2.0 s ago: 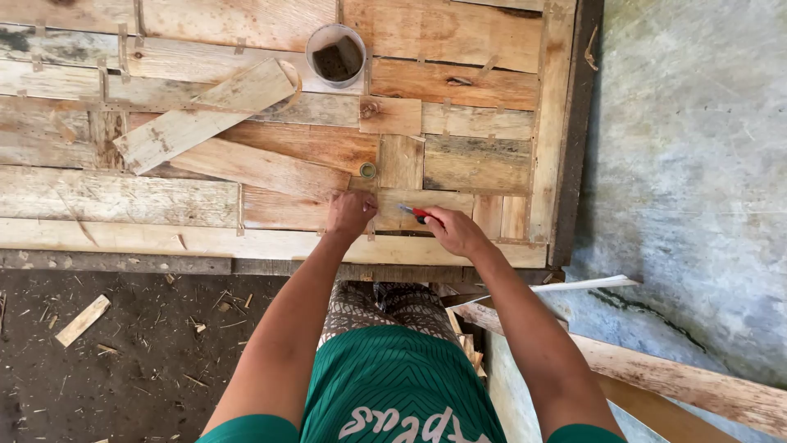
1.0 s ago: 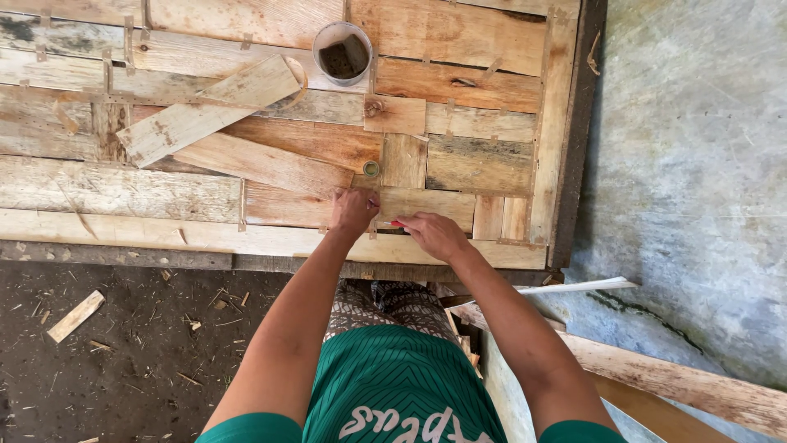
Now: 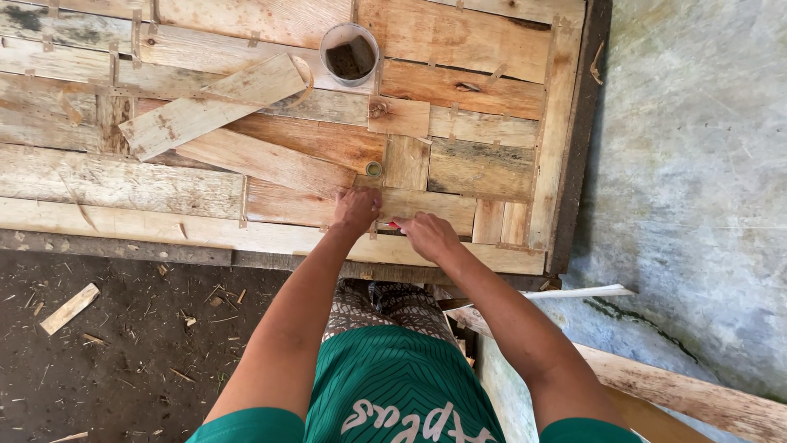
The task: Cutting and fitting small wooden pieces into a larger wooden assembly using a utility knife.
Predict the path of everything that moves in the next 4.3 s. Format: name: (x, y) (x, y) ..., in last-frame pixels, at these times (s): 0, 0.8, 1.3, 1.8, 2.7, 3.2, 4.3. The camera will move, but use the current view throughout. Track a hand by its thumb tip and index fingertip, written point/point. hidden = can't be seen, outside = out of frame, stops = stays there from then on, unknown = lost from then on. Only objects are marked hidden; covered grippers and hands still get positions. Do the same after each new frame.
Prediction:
red utility knife: (396, 225) (398, 225) (401, 225) (412, 228) (427, 230) stops
left hand: (379, 216)/(377, 206) (379, 218)/(377, 208) (379, 216)/(376, 208) (378, 216)/(376, 207) (379, 213)/(379, 210) (398, 221)/(413, 214) (398, 222)/(411, 217)
right hand: (413, 227)/(394, 218) (416, 228)/(396, 220) (415, 230)/(399, 220) (422, 232)/(410, 221) (442, 233)/(427, 223) stops

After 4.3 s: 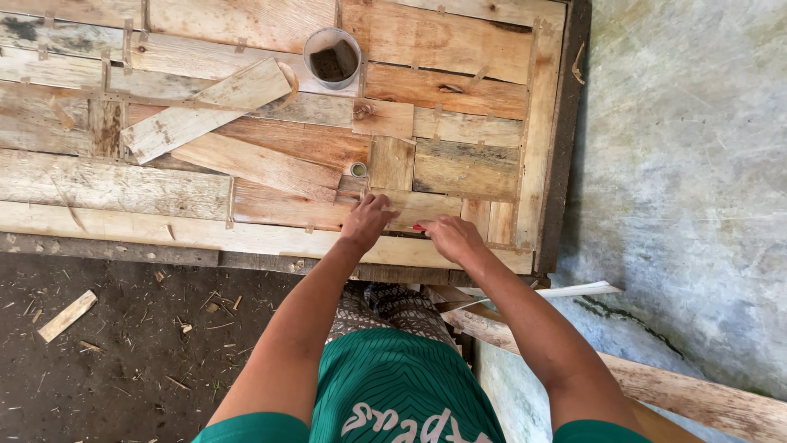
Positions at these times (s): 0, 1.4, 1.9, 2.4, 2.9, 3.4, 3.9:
red utility knife: (419, 228) (439, 229) (445, 229) (453, 230) (459, 231) (468, 232) (474, 233)
right hand: (429, 233)/(418, 222) (447, 235)/(436, 223) (454, 236)/(444, 224) (461, 236)/(450, 226) (471, 237)/(459, 227) (484, 234)/(467, 226) (489, 239)/(477, 233)

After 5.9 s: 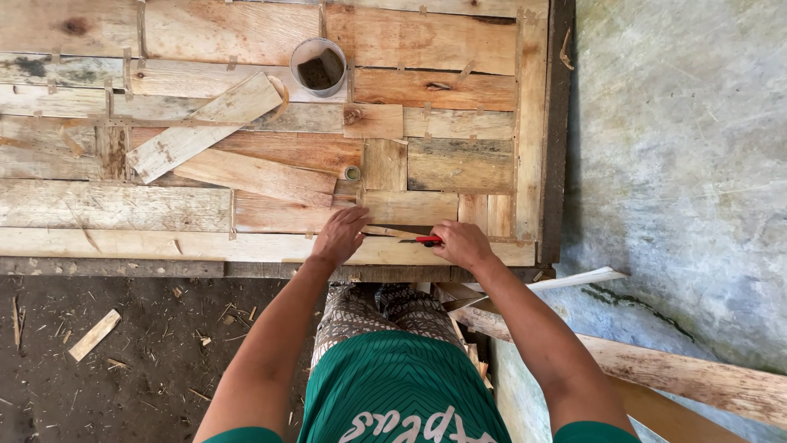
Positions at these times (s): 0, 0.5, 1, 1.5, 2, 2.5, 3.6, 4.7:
red utility knife: (427, 239) (433, 236) (443, 224) (402, 207) (319, 194) (283, 152) (265, 126) (381, 151)
wide pale veneer piece: (205, 127) (205, 127) (205, 127) (205, 127) (205, 127) (205, 127) (196, 149) (267, 163)
thin wood strip: (395, 233) (393, 232) (426, 222) (391, 210) (279, 176) (262, 139) (286, 90) (293, 94)
left hand: (363, 235)/(369, 218) (354, 229)/(364, 220) (357, 223)/(361, 218) (377, 215)/(374, 215) (299, 190)/(304, 194) (215, 177)/(212, 169) (175, 122)/(175, 109) (215, 140)/(196, 128)
right hand: (434, 251)/(439, 240) (435, 250)/(443, 244) (440, 238)/(444, 237) (394, 222)/(395, 221) (318, 207)/(325, 198) (286, 162)/(292, 158) (251, 136)/(259, 131) (366, 151)/(371, 155)

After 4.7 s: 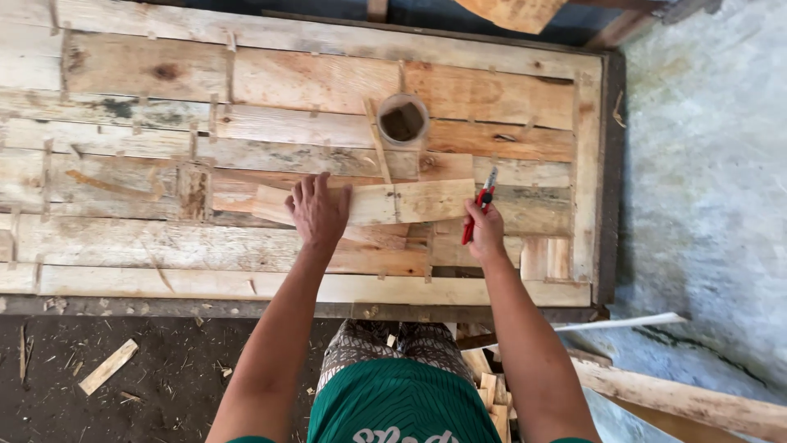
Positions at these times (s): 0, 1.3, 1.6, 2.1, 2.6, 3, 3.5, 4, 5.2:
red utility knife: (483, 201) (503, 249) (506, 254) (502, 256) (506, 255) (503, 257) (504, 256) (504, 256) (467, 277)
wide pale veneer piece: (366, 203) (471, 271) (474, 279) stops
left hand: (349, 187)/(327, 174) (457, 258)/(455, 251) (436, 260)/(431, 259) (436, 268)/(432, 267) (442, 276)/(431, 270) stops
right hand: (469, 200)/(472, 204) (497, 263)/(506, 258) (497, 271)/(509, 266) (495, 272)/(507, 267) (496, 269)/(512, 265) (495, 272)/(508, 264) (495, 270)/(508, 262) (496, 270)/(509, 262) (473, 285)/(462, 269)

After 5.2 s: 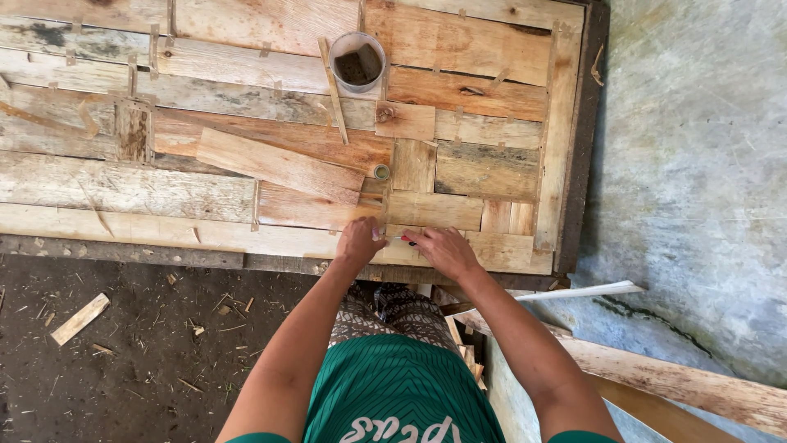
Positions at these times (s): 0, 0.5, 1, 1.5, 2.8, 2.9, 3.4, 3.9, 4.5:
red utility knife: (411, 241) (409, 242) (409, 240) (412, 241) (300, 154) (293, 149) (254, 125) stops
wide pale veneer piece: (425, 249) (425, 249) (423, 251) (428, 253) (296, 202) (287, 196) (271, 185) (279, 189) (278, 188)
left hand: (387, 244)/(374, 235) (387, 245)/(375, 235) (386, 244)/(377, 234) (392, 247)/(381, 246) (254, 150)/(249, 137) (248, 141)/(242, 128) (252, 148)/(250, 129) stops
right hand: (417, 249)/(406, 233) (418, 248)/(403, 235) (422, 245)/(406, 235) (420, 250)/(412, 231) (294, 166)/(307, 172) (286, 159)/(297, 162) (264, 146)/(258, 112) stops

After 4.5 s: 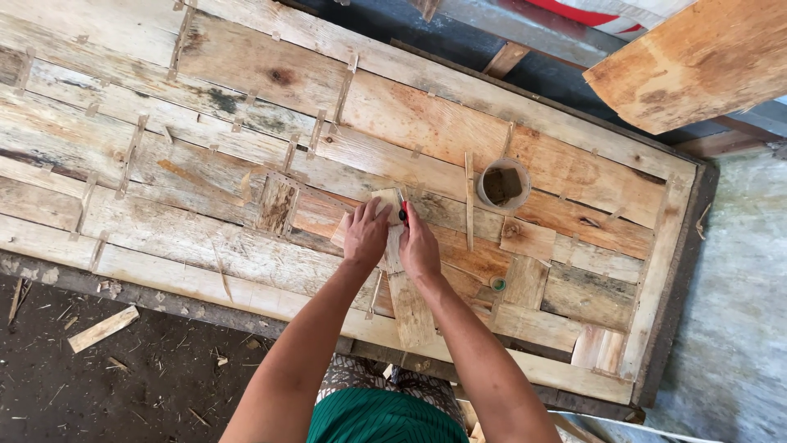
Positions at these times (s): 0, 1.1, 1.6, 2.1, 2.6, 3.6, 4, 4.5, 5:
red utility knife: (403, 210) (399, 215) (398, 217) (399, 219) (400, 222) (401, 231) (402, 234) (402, 239) (403, 243)
right hand: (406, 230)/(411, 201) (407, 233)/(405, 200) (406, 235)/(406, 201) (407, 238)/(406, 206) (405, 241)/(405, 209) (408, 250)/(409, 218) (407, 254)/(409, 221) (408, 258)/(410, 225) (406, 263)/(410, 229)

